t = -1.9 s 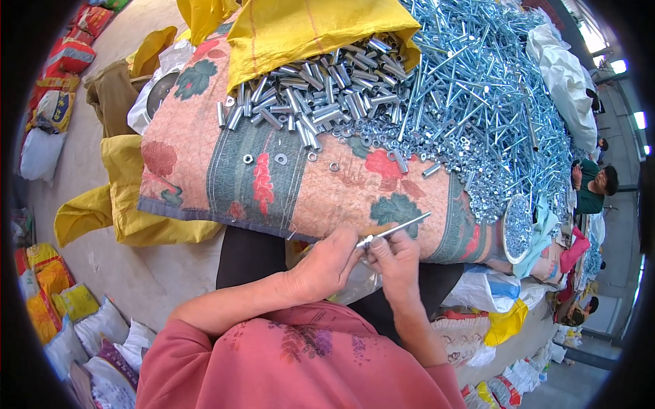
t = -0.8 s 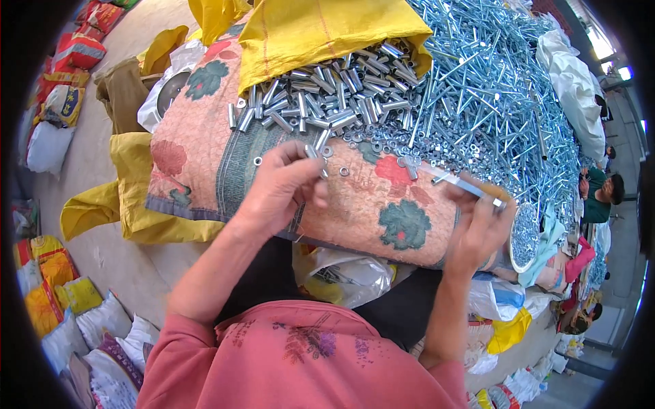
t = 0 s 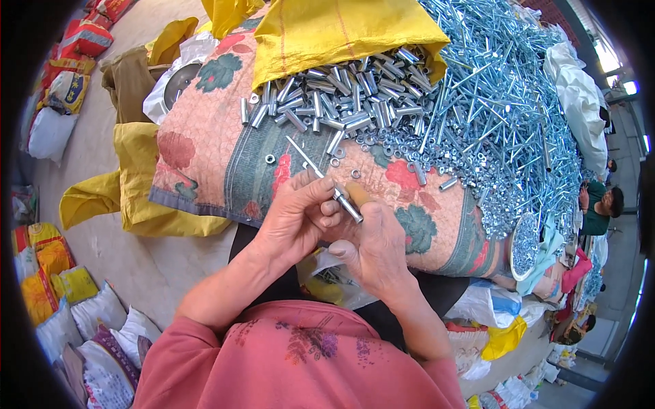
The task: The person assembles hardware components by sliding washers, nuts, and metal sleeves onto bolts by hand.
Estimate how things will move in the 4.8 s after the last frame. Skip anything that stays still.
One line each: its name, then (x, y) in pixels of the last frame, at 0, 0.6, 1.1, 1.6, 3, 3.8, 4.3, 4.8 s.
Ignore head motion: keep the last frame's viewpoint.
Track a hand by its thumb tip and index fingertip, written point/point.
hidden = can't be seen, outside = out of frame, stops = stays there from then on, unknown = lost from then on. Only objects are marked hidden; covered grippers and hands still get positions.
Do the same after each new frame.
long silver bolt: (325, 180) (316, 201) (334, 179) (362, 211) (383, 251) (402, 238) (406, 243) (412, 240)
short metal sleeve: (348, 208) (325, 234) hidden hidden hidden hidden hidden hidden
small hex nut: hidden hidden hidden hidden (417, 244) (381, 244) (382, 251) (385, 253)
left hand: (326, 179)/(325, 180) (319, 205)/(335, 213) (322, 202)/(333, 214) (341, 226)/(345, 216) (366, 263)/(362, 274) (364, 244)/(358, 243) (369, 257)/(364, 252) (375, 260)/(372, 253)
right hand: (330, 247)/(358, 194) (346, 160)/(351, 148) (368, 161)/(375, 154) (403, 190)/(396, 188) (409, 250)/(414, 238) (405, 241)/(400, 225) (422, 240)/(405, 228) (389, 257)/(392, 244)

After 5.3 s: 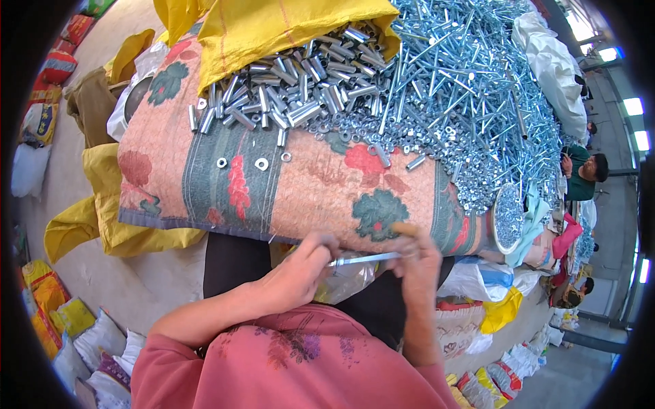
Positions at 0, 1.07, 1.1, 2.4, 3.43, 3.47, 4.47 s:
long silver bolt: hidden hidden hidden (412, 216) (369, 241) (368, 239) (319, 193)
short metal sleeve: hidden (355, 192) (356, 191) (348, 221) (330, 212) (332, 213) (309, 217)
left hand: (327, 274)/(330, 259) (351, 188)/(364, 184) (350, 189)/(363, 186) (348, 223)/(360, 222) (336, 218)/(340, 219) (341, 222)/(345, 223) (318, 222)/(330, 206)
right hand: (399, 240)/(396, 232) (452, 110)/(449, 106) (452, 110)/(450, 107) (446, 210)/(432, 204) (405, 215)/(390, 216) (412, 210)/(394, 210) (385, 173)/(390, 168)

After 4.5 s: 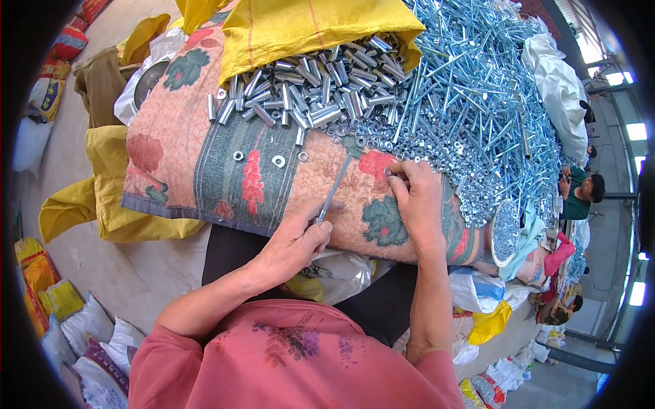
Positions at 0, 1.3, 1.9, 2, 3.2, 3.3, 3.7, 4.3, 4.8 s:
long silver bolt: (332, 194) (359, 211) (353, 224) (356, 212) (379, 230) (381, 234) (408, 242) (414, 268) (407, 243)
small metal washer: hidden hidden (375, 215) (361, 210) hidden hidden hidden hidden hidden
left hand: (330, 222)/(341, 207) (340, 229)/(346, 217) (335, 232)/(344, 221) (336, 231)/(345, 208) (353, 244)/(355, 244) (356, 246)/(361, 233) (370, 251)/(369, 260) (378, 280)/(370, 281) (369, 251)/(366, 264)
right hand: (393, 179)/(398, 175) (390, 187)/(387, 190) (372, 222)/(363, 202) (411, 196)/(399, 176) (377, 231)/(376, 223) (373, 238)/(370, 229) (386, 247)/(385, 238) (394, 269)/(393, 259) (413, 244)/(403, 224)

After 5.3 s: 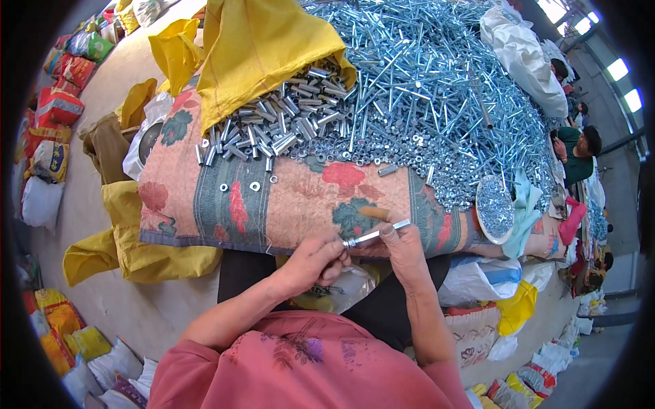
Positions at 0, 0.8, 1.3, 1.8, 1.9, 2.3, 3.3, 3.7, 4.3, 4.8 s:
long silver bolt: hidden hidden hidden hidden (424, 134) (403, 191) (320, 207) (305, 202) (299, 192) (327, 196)
short metal sleeve: hidden hidden hidden hidden hidden (309, 180) (293, 194) (306, 202) (299, 209) hidden
left hand: (340, 240)/(344, 258) (278, 144)/(276, 136) (292, 150)/(285, 145) (191, 108)/(235, 79) (205, 118)/(248, 94) (300, 170)/(307, 162) (293, 191)/(290, 191) (307, 200)/(304, 194) (295, 190)/(314, 183) (318, 217)/(328, 212)
right hand: (382, 227)/(365, 214) (391, 187)/(397, 173) (397, 159)/(400, 153) (418, 162)/(420, 162) (426, 160)/(427, 161) (403, 188)/(395, 181) (351, 207)/(335, 203) (335, 175)/(323, 161) (359, 187)/(353, 174) (384, 176)/(378, 167)

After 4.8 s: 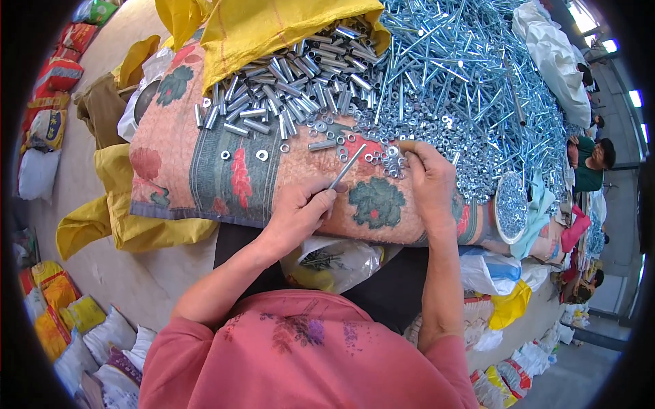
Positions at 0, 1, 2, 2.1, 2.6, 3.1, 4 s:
long silver bolt: (345, 171) (329, 167) (349, 191) (355, 197) (353, 188) (362, 188) (403, 206)
left hand: (333, 195)/(343, 189) (317, 192)/(326, 189) (332, 212)/(338, 212) (335, 214)/(339, 214) (337, 212)/(346, 199) (344, 207)/(345, 218) (361, 218)/(367, 221)
right hand: (408, 155)/(403, 145) (353, 155)/(353, 144) (382, 178)/(380, 171) (387, 179)/(382, 173) (398, 196)/(397, 184) (451, 160)/(453, 162) (386, 211)/(387, 197)

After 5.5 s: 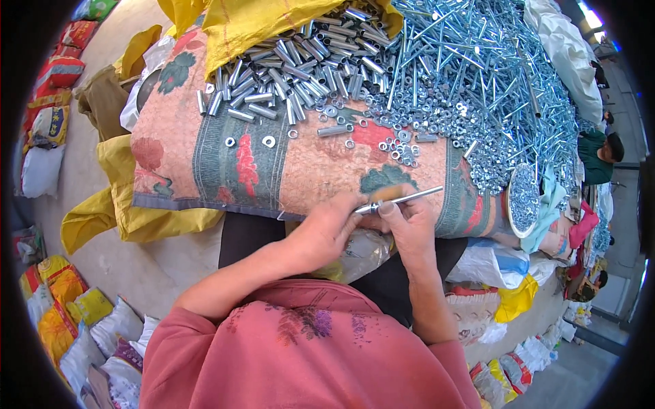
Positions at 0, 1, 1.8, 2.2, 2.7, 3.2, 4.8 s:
long silver bolt: hidden hidden hidden hidden (406, 195) (349, 162) (390, 196)
short metal sleeve: hidden hidden hidden (341, 123) (334, 144) (368, 192) hidden
left hand: (363, 213)/(362, 211) (364, 221)/(359, 221) (342, 188)/(340, 171) (345, 134)/(343, 118) (345, 144)/(340, 138) (369, 183)/(364, 181) (361, 213)/(375, 213)
right hand: (383, 199)/(379, 194) (376, 217)/(377, 201) (467, 163)/(465, 148) (505, 113)/(508, 105) (446, 215)/(432, 200) (364, 220)/(384, 168) (424, 182)/(425, 175)

